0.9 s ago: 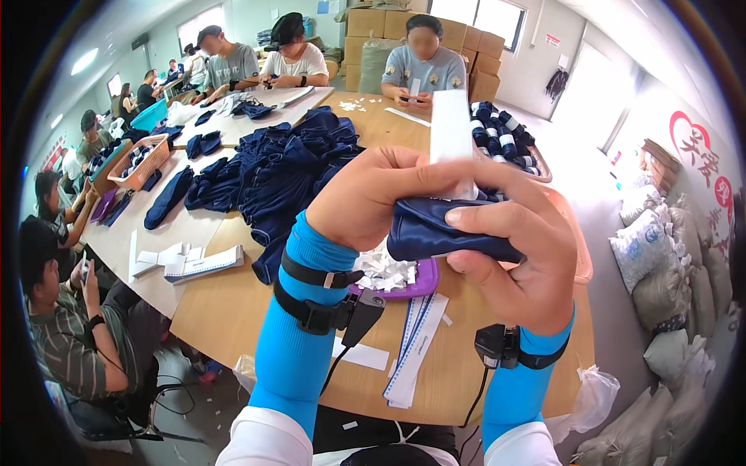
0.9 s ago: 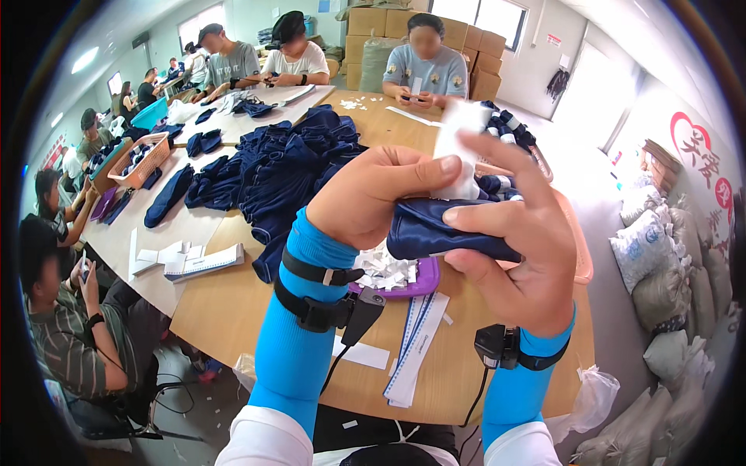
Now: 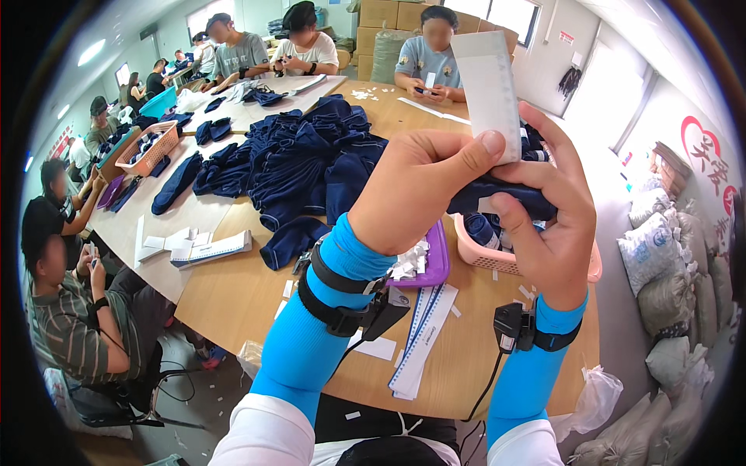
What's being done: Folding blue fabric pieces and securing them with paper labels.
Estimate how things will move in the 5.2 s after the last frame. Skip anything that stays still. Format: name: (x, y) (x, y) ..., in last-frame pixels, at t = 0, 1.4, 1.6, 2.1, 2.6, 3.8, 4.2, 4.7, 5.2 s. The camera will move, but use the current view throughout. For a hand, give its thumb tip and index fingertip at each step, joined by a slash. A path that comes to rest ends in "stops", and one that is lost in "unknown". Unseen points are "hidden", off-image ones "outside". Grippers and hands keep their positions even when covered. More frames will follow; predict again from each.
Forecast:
rolled navy fabric piece: (490, 196) (517, 201) (515, 201) (509, 195) (515, 215) (532, 240) (531, 241) (525, 249) (512, 246)
white paper label with blue pattern: (490, 105) (508, 242) (504, 236) (504, 219) (508, 207) (539, 245) (540, 247) (521, 254) (514, 253)
left hand: (500, 147)/(505, 166) (511, 220)/(512, 188) (510, 223)/(510, 188) (509, 223)/(509, 177) (501, 238)/(514, 190) (516, 279)/(535, 238) (519, 281)/(534, 239) (481, 229)/(517, 218) (483, 226)/(525, 212)
right hand: (493, 197)/(503, 171) (510, 212)/(525, 167) (512, 207)/(527, 169) (518, 205)/(524, 171) (495, 246)/(537, 182) (476, 328)/(540, 206) (473, 325)/(538, 206) (470, 305)/(528, 215) (466, 282)/(530, 219)

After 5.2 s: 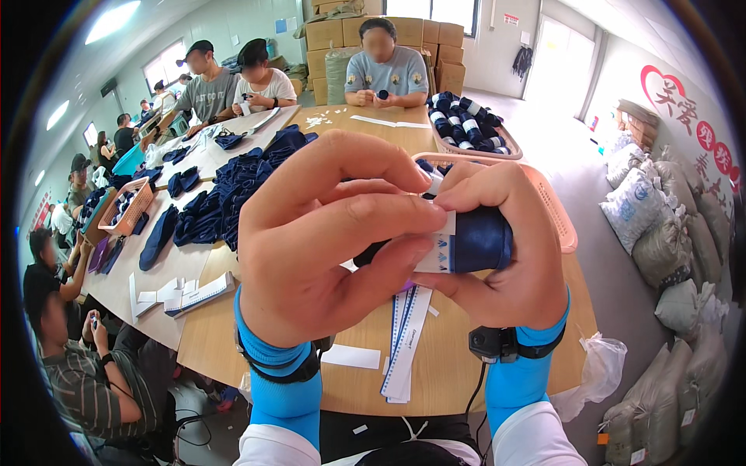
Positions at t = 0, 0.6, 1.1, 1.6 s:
rolled navy fabric piece: (434, 240) (425, 228) (442, 210) (471, 150)
white paper label with blue pattern: (437, 247) (424, 234) (444, 207) (472, 147)
left hand: (398, 229)/(428, 206) (394, 224)/(414, 200) (409, 205)/(420, 195) (446, 203)/(429, 206)
right hand: (406, 282)/(449, 210) (414, 263)/(436, 198) (424, 243)/(456, 177) (472, 156)/(492, 136)

